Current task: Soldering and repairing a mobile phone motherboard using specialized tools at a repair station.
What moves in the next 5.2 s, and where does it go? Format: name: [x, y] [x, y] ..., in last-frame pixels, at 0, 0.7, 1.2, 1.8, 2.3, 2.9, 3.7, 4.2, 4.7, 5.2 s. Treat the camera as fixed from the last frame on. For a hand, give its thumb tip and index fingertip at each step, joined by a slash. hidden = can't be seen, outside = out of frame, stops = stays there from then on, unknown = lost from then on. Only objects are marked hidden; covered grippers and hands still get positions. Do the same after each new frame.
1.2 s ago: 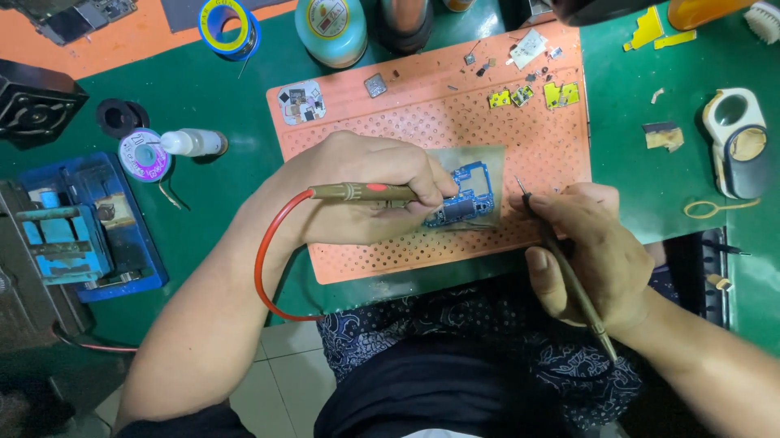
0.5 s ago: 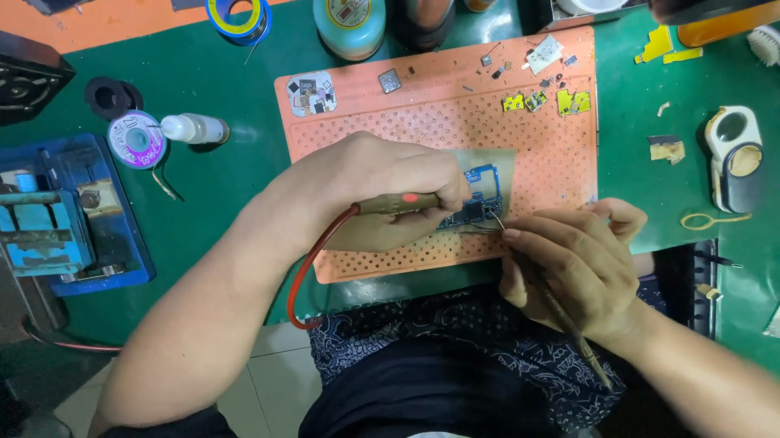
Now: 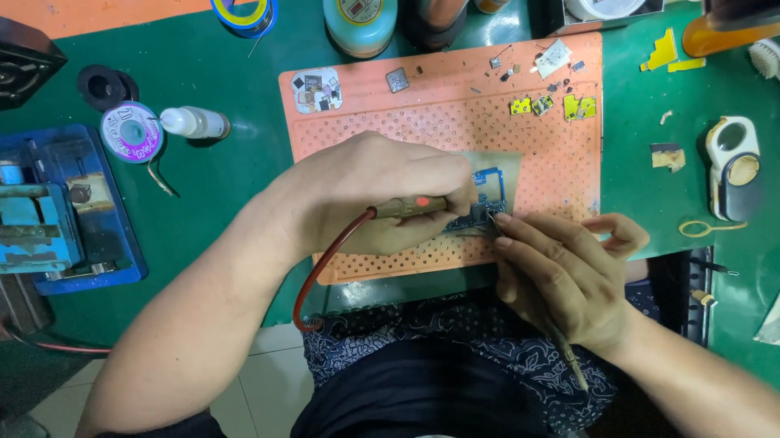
olive multimeter probe with red lead: [419, 206] [418, 205] [415, 221] [420, 212] [404, 201] stops
olive multimeter probe with black lead: [542, 311] [543, 311] [543, 298] [546, 324] [573, 332] stops
left hand: [439, 209]/[444, 217] [434, 210]/[447, 214] [433, 234]/[429, 255] [442, 228]/[446, 241] [458, 221]/[464, 220] stops
right hand: [500, 267]/[501, 247] [499, 269]/[499, 248] [504, 266]/[503, 240] [495, 266]/[496, 250] [533, 277]/[517, 257] stops

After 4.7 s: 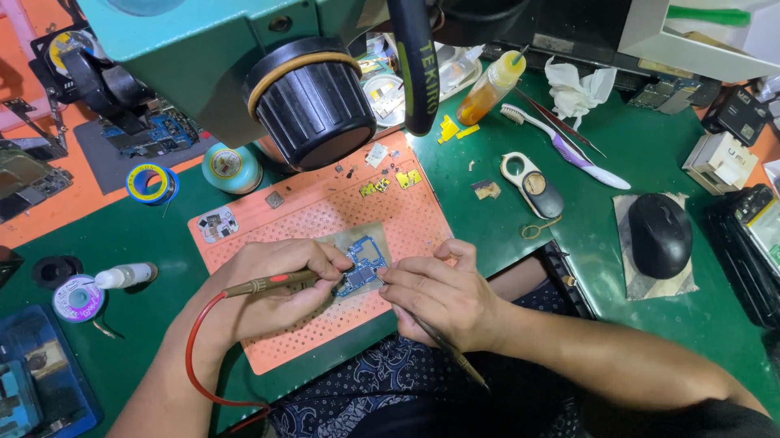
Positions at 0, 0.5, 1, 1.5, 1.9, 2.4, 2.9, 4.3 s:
left hand: [329, 281]/[332, 283] [326, 281]/[332, 281] [329, 277]/[332, 279] [319, 275]/[325, 278] [321, 275]/[326, 276] [324, 277]/[327, 279] [316, 289]/[316, 294] [319, 279]/[328, 285]

